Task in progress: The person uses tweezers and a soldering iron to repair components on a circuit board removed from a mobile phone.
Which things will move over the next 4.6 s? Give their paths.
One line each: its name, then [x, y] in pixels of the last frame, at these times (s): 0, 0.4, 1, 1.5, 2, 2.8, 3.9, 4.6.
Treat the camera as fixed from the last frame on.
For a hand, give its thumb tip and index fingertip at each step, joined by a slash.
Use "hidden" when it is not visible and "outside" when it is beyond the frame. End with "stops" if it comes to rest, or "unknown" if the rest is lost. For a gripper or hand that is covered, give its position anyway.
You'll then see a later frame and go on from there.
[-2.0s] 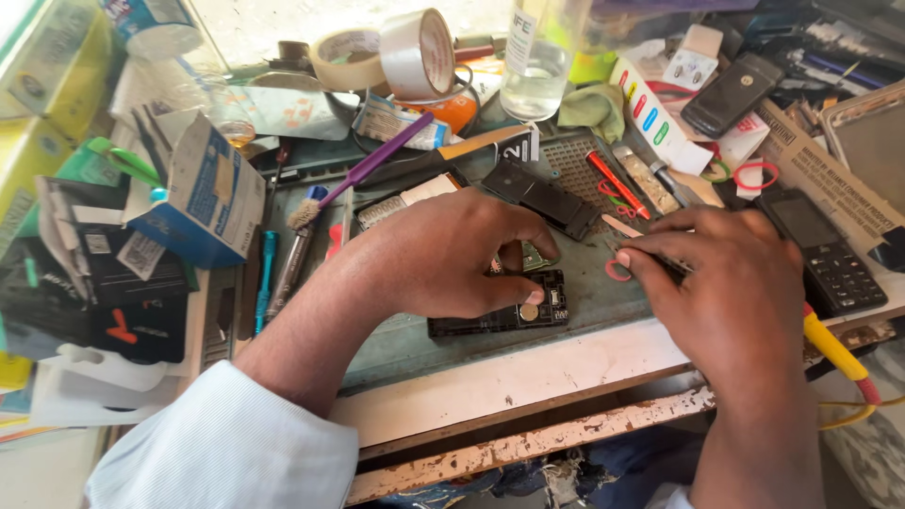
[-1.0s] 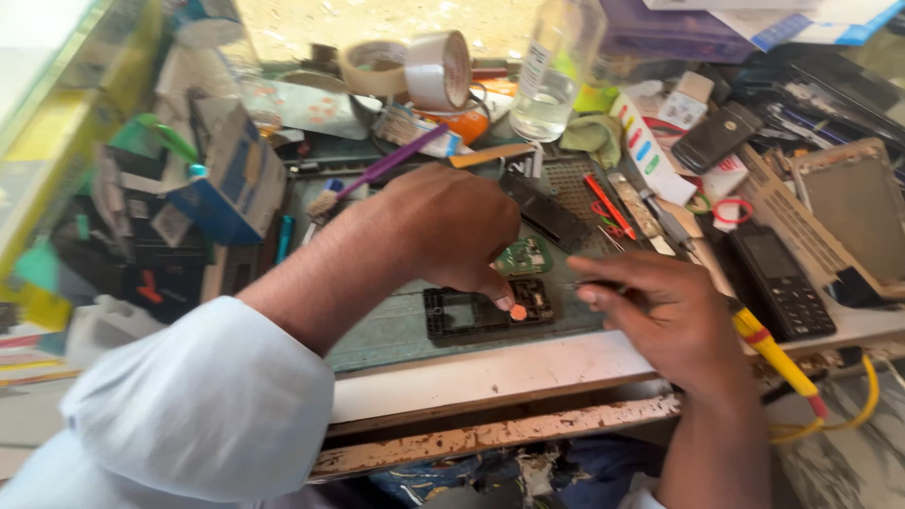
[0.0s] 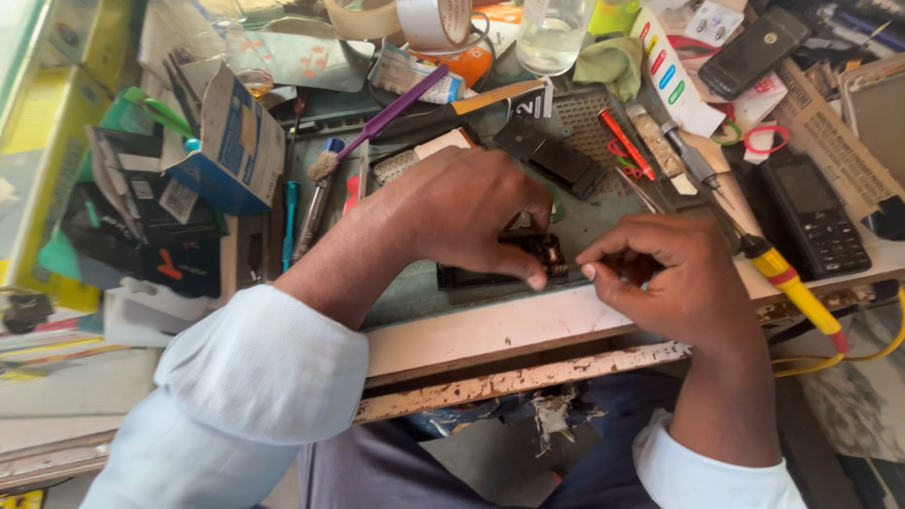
small thin metal blade tool: [573, 266] [565, 257] [560, 263] [558, 261] [561, 261] [559, 260] [555, 255] [552, 246]
left hand: [536, 285]/[533, 228] [527, 286]/[516, 228] stops
right hand: [591, 271]/[590, 256] [581, 266]/[578, 249] [578, 271]/[570, 255] [578, 270]/[571, 257] [578, 268]/[572, 254] [575, 267]/[572, 253] [569, 266]/[566, 250] [569, 256]/[564, 240]

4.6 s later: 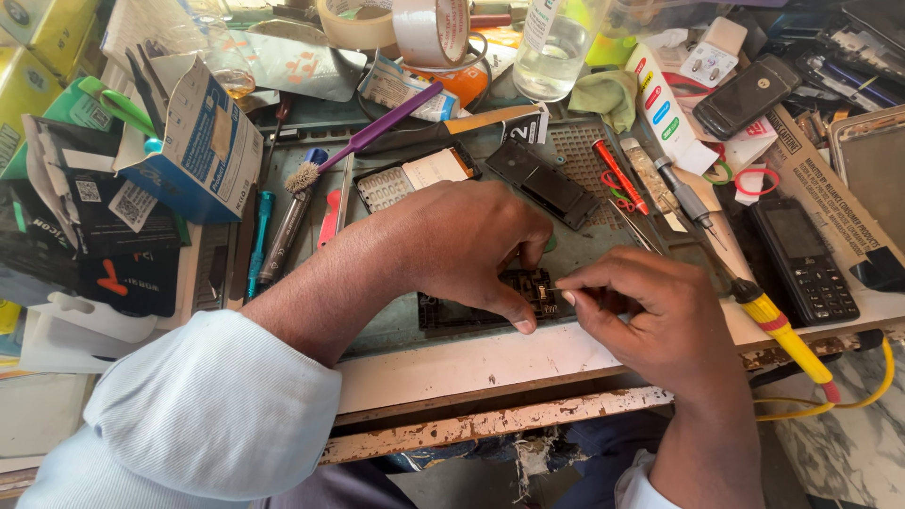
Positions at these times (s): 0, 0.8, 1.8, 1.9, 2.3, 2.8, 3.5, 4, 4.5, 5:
green circuit board: [547, 243] [547, 243] [547, 243] [547, 243] [547, 243] [547, 243] [508, 232] [520, 237] [574, 245] [587, 246]
small thin metal blade tool: [554, 288] [561, 286] [551, 285] [553, 286] [567, 272] [585, 254] [587, 255] hidden hidden hidden
left hand: [520, 335]/[513, 268] [524, 327]/[538, 276] [526, 321]/[529, 283] [529, 320]/[529, 283] [546, 281]/[538, 266] [474, 211]/[469, 207] [482, 250]/[476, 219] [494, 248]/[485, 217] [550, 247]/[554, 228] [596, 275]/[627, 208]
right hand: [573, 301]/[569, 283] [579, 295]/[575, 279] [567, 297]/[565, 278] [569, 297]/[568, 280] [604, 263]/[598, 249] [599, 265]/[591, 243] [602, 265]/[593, 247] [602, 264]/[596, 244] [599, 270]/[615, 219] [618, 274]/[607, 236]

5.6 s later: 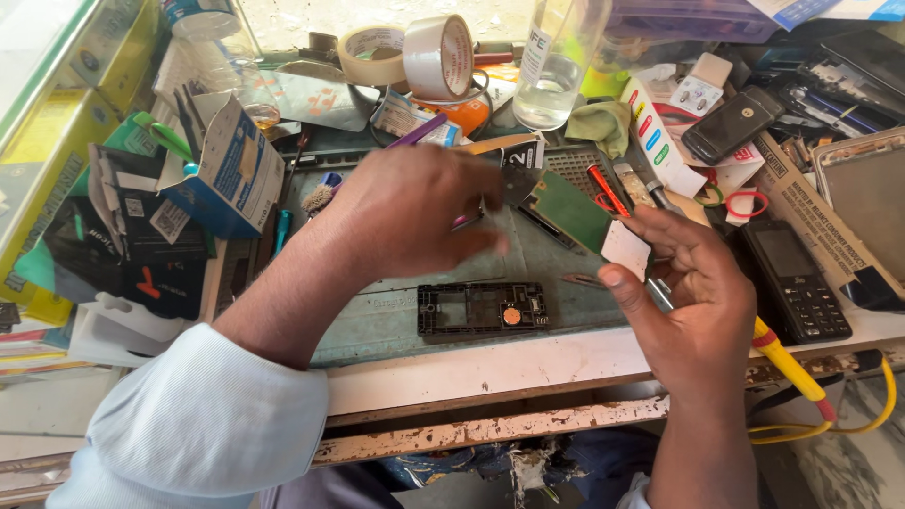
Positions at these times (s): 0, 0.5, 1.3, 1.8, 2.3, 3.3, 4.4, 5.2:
black phone inner frame with round speaker: [482, 308] [482, 308] [482, 308] [485, 313] [514, 259] [491, 273] [481, 281] [558, 211]
green circuit board: [583, 221] [602, 221] [599, 238] [646, 237] [694, 234] [674, 257] [664, 258] [680, 261]
left hand: [500, 247]/[491, 211] [523, 280]/[516, 212] [531, 227]/[513, 242] [498, 353]/[504, 265] [519, 284]/[535, 239] [488, 311]/[498, 254] [450, 229]/[428, 194] [548, 241]/[529, 200]
right hand: [605, 269]/[647, 210] [644, 256]/[634, 230] [606, 301]/[646, 217] [658, 278]/[703, 213] [719, 263]/[763, 198] [699, 263]/[731, 186] [688, 262]/[716, 190] [707, 266]/[737, 191]

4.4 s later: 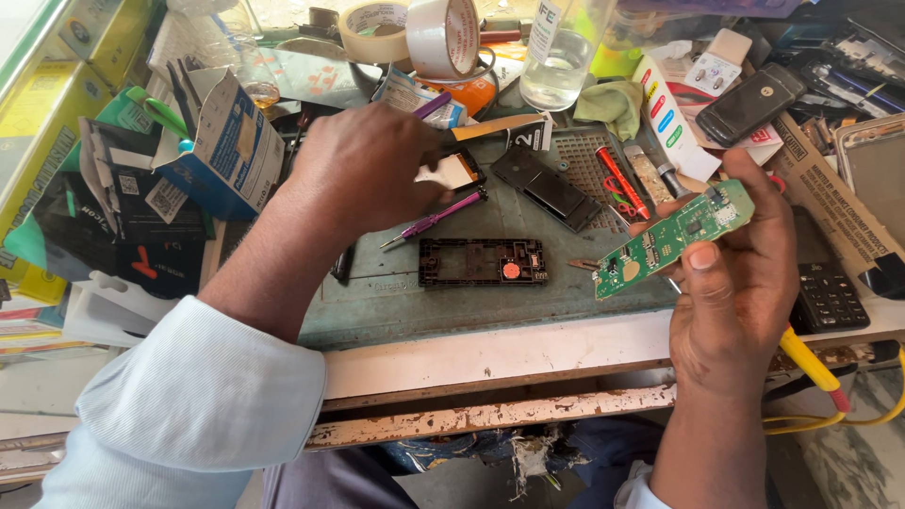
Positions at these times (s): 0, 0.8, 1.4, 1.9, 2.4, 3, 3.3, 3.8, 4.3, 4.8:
black phone inner frame with round speaker: [482, 263] [562, 188] [567, 206] stops
green circuit board: [672, 238] [688, 241] [674, 243] [657, 249] [641, 241] [646, 249] [642, 243] [649, 248] [626, 258] [607, 243]
phone front housing with screen and keypad: [441, 175] [441, 175] [441, 186] [431, 183] [502, 174] [522, 203] [517, 204] [515, 202] [522, 219] [531, 200]
left hand: [451, 208]/[428, 173] [552, 222]/[533, 179] [437, 198]/[408, 169] [436, 217]/[407, 163] [496, 219]/[483, 148] [529, 254]/[532, 193] [531, 255]/[534, 194] [547, 226]/[559, 174] [577, 241]/[583, 196] [562, 252]/[572, 178]
right hand: [697, 241]/[729, 167] [717, 245]/[752, 168] [699, 251]/[732, 171] [686, 262]/[695, 186] [621, 263]/[702, 191] [652, 254]/[697, 225] [673, 252]/[682, 198] [690, 272]/[693, 195] [672, 294]/[692, 213] [653, 271]/[681, 181]

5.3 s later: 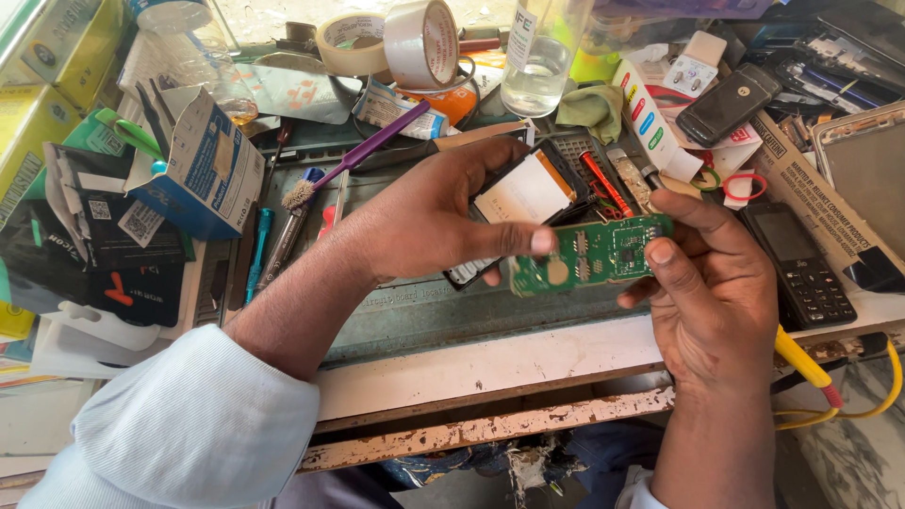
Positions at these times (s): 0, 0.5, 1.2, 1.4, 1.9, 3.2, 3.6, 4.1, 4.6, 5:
green circuit board: [590, 254] [597, 237] [615, 215] [613, 215] [603, 219] [547, 225] [545, 217] [537, 213] [544, 214] [548, 222]
phone front housing with screen and keypad: [515, 208] [494, 195] [505, 221] [508, 219] [508, 218] [536, 238] [535, 231] [530, 225] [537, 227] [541, 233]
left hand: [553, 243]/[555, 173] [515, 190]/[509, 145] [520, 202]/[512, 159] [519, 198]/[507, 160] [506, 184]/[528, 127] [492, 139]/[528, 145] [504, 183]/[533, 139] [511, 185]/[538, 139] [526, 204]/[550, 152] [540, 212]/[563, 154]
right hand: [661, 246]/[659, 205] [660, 240]/[671, 211] [663, 239]/[677, 202] [658, 240]/[669, 218] [649, 243]/[657, 211] [594, 306]/[606, 227] [571, 296]/[590, 222] [572, 290]/[583, 223] [597, 268]/[614, 210] [592, 276]/[598, 220]

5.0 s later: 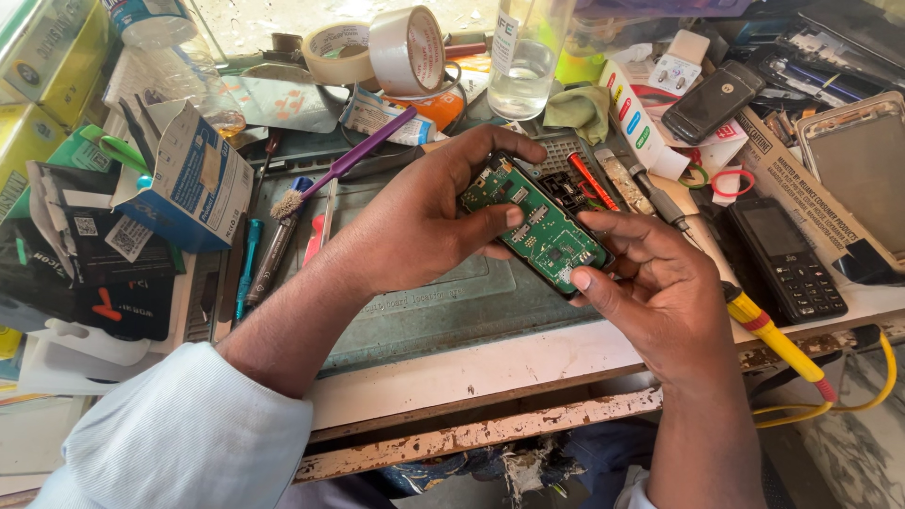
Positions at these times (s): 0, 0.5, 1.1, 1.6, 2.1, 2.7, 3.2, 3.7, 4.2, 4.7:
black phone inner frame with round speaker: [560, 188] [560, 188] [560, 188] [560, 188] [560, 188] [560, 188] [560, 188] [560, 188] [560, 188] [514, 211]
green circuit board: [533, 223] [531, 229] [544, 334] [535, 332] [537, 335] [539, 332] [512, 311] [500, 251] [506, 267] [497, 294]
phone front housing with screen and keypad: [526, 235] [525, 239] [544, 339] [535, 338] [537, 340] [539, 338] [512, 316] [500, 256] [506, 272] [497, 299]
left hand: [523, 213]/[545, 154] [525, 217]/[542, 153] [540, 310]/[579, 241] [536, 308]/[574, 251] [534, 315]/[571, 252] [536, 310]/[575, 252] [508, 287]/[562, 215] [477, 239]/[490, 189] [492, 199]/[493, 178] [472, 236]/[472, 196]
right hand: [580, 277]/[585, 220] [589, 270]/[584, 233] [604, 274]/[587, 258] [593, 288]/[583, 267] [587, 286]/[581, 271] [593, 284]/[586, 267] [621, 253]/[607, 252] [565, 291]/[585, 233] [536, 316]/[545, 239] [536, 326]/[532, 287]

